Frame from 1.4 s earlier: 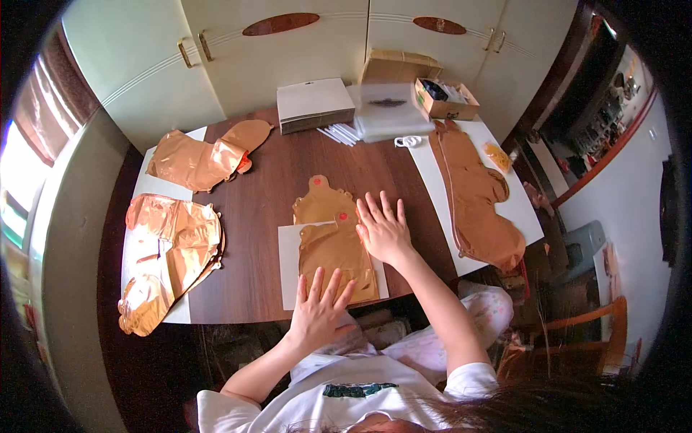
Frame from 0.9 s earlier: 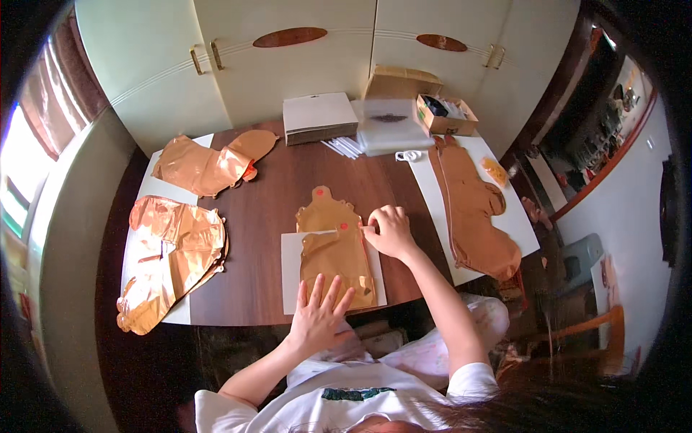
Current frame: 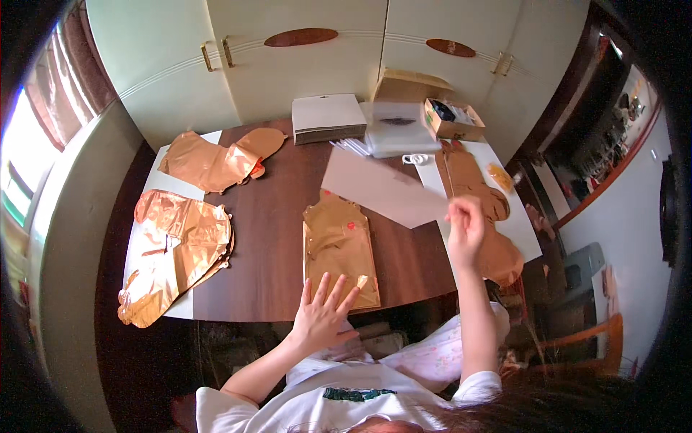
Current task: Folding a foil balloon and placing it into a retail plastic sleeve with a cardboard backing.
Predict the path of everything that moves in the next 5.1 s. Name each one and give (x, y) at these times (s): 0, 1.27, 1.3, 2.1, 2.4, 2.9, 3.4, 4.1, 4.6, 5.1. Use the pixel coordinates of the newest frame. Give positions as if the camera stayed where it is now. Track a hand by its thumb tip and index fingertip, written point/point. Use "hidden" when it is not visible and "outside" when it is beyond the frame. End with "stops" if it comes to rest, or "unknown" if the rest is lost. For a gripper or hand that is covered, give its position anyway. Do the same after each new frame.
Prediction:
folded copper foil balloon: (338, 255) (325, 250) (325, 250) (325, 250) (334, 238) (335, 230) (335, 228) (333, 230) (331, 230) (334, 266)
FALL printed cardboard backing: (384, 188) (379, 251) (373, 256) (345, 305) (344, 302) (346, 288) (345, 286) (345, 288) stops
left hand: (353, 333)/(357, 287) (343, 323)/(332, 289) (330, 317)/(319, 286) (339, 322)/(342, 294) (341, 321)/(342, 292) (344, 306)/(347, 277) (345, 305)/(350, 277) unknown
right hand: (451, 209)/(451, 207) (402, 299)/(394, 275) (396, 307)/(386, 286) (349, 270)/(345, 251) (357, 239)/(358, 221) (357, 238)/(358, 221) (349, 222)/(359, 195) (350, 242)/(362, 228) (350, 241)/(361, 229) (361, 256)/(353, 249)

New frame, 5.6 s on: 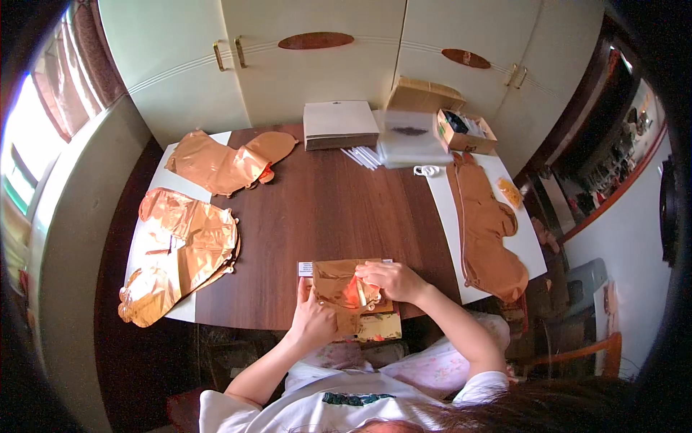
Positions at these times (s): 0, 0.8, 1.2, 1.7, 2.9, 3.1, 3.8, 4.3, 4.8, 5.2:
folded copper foil balloon: (345, 290) (342, 293) (346, 297) (346, 297) (342, 240) (340, 238) (341, 284) stops
FALL printed cardboard backing: (365, 316) (365, 316) (365, 316) (365, 316) (353, 292) (356, 293) (364, 297) stops
left hand: (343, 324)/(341, 299) (314, 302)/(316, 277) (321, 304)/(333, 282) (326, 327)/(330, 283) (358, 323)/(355, 283) unknown
right hand: (370, 278)/(362, 276) (369, 291)/(364, 290) (366, 295)/(366, 289) (368, 294)/(365, 290) (366, 245)/(365, 239) (365, 245)/(366, 238) (366, 277)/(361, 271) (366, 283)/(363, 281) (365, 289)/(365, 284) (368, 289)/(366, 285)

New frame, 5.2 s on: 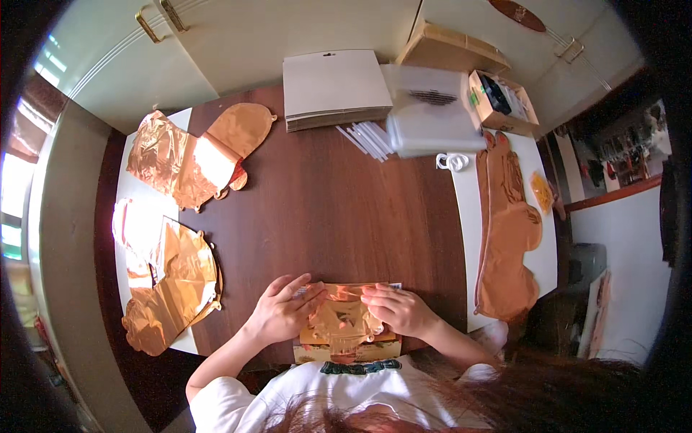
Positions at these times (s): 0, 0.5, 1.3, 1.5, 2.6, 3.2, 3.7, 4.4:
folded copper foil balloon: (344, 314) (340, 312) (358, 307) (352, 306) (356, 306) stops
left hand: (310, 312)/(324, 293) (302, 302)/(305, 287) (354, 308)/(347, 273) (354, 309)/(348, 273) (349, 301)/(359, 269) (353, 302)/(362, 271) (354, 308)/(364, 277) (353, 311)/(354, 275)
right hand: (372, 311)/(370, 306) (374, 308)/(370, 305) (380, 306)/(368, 297) (361, 301)/(360, 279) (357, 319)/(379, 269) (354, 361)/(348, 354) (355, 357)/(353, 352) (366, 284)/(363, 266)

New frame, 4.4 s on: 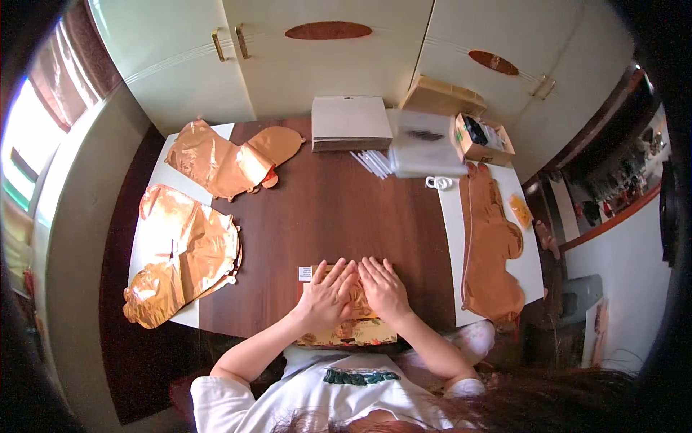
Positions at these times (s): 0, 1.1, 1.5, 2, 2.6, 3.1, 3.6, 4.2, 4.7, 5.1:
FALL printed cardboard backing: (355, 327) (355, 327) (355, 327) (355, 327) (355, 327) (355, 327) (355, 327) (355, 327) (355, 327) (333, 316)
left hand: (350, 302)/(353, 269) (325, 296)/(306, 257) (352, 283)/(367, 255) (354, 287)/(373, 265) unknown
right hand: (363, 280)/(361, 263) (356, 300)/(371, 258) (356, 300)/(372, 261) (357, 305)/(376, 266) (346, 319)/(354, 298) (345, 322)/(351, 297) (354, 303)/(354, 298) (351, 307)/(352, 301) (356, 309)/(354, 304) (341, 347)/(349, 316)

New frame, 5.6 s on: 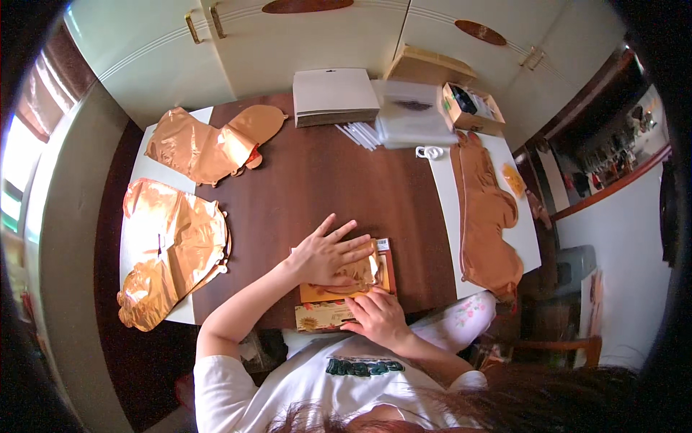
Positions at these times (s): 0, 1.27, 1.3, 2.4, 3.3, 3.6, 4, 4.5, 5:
FALL printed cardboard backing: (339, 297) (345, 297) (345, 297) (345, 297) (359, 299) (380, 301) (450, 254) (435, 232) (435, 232)
left hand: (353, 281)/(373, 247) (351, 291)/(358, 235) (351, 290)/(356, 234) (336, 280)/(322, 234) (352, 281)/(358, 247) (357, 281)/(358, 246) unknown
right hand: (344, 325)/(349, 300) (357, 282)/(368, 247) (357, 282)/(368, 247) (356, 286)/(366, 247) (356, 328)/(352, 317) (393, 332)/(389, 326) (470, 279)/(467, 273) (387, 276)/(386, 257) (362, 267)/(363, 243)

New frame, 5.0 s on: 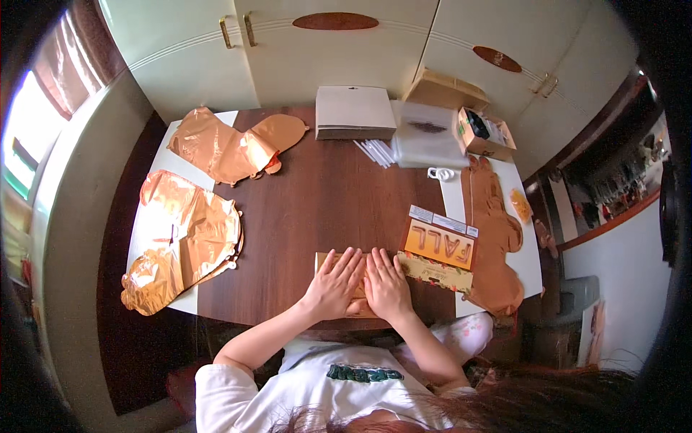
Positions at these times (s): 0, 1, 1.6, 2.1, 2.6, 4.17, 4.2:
folded copper foil balloon: (355, 286) (354, 286) (343, 286) (343, 296) (342, 302) (336, 307) (336, 308)
left hand: (363, 299)/(361, 258) (362, 304)/(357, 257) (336, 295)/(317, 247) (342, 328)/(350, 296) (336, 325)/(349, 303) (335, 331)/(350, 313) (333, 332)/(348, 312)
right hand: (366, 278)/(370, 255) (367, 279)/(371, 255) (364, 283)/(367, 257) (356, 295)/(363, 269) (360, 278)/(334, 267) (387, 288)/(374, 235) (396, 288)/(395, 235)

